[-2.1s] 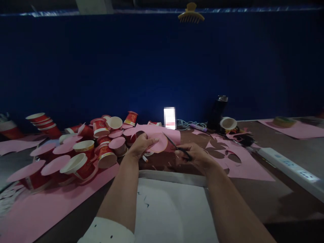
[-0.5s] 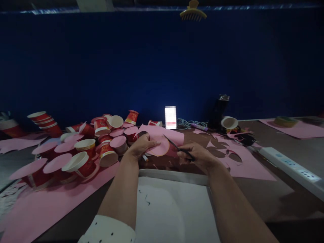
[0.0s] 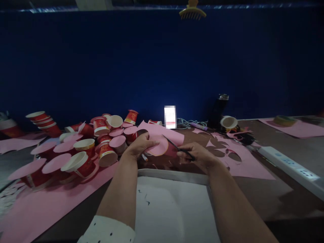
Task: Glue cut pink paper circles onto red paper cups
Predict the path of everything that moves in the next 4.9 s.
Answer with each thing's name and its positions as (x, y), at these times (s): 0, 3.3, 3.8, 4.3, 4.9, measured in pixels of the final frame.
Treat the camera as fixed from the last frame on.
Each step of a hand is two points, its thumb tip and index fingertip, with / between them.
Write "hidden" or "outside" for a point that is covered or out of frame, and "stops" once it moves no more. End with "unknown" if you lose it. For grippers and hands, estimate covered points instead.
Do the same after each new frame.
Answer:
black scissors: (178, 148) (170, 144) (168, 144) (169, 143) (170, 142)
pink paper sheet with curved cutouts: (162, 132) (171, 129) hidden hidden (180, 131)
red paper cup topped with pink paper: (157, 147) (158, 138) hidden hidden (157, 137)
left hand: (160, 141)/(158, 137) (160, 130)/(156, 128) unknown
right hand: (178, 154)/(179, 157) (165, 146)/(165, 150) (164, 148)/(162, 142) (165, 146)/(162, 142) (167, 145)/(165, 143)

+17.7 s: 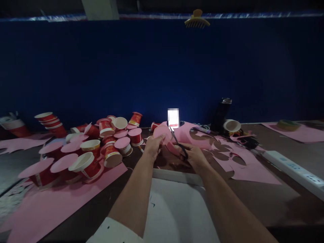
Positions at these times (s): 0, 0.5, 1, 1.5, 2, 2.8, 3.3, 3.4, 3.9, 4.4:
left hand: (167, 134)/(165, 135) (163, 133)/(159, 132) (164, 132)/(160, 131) (161, 131)/(157, 129) (162, 131)/(157, 129) unknown

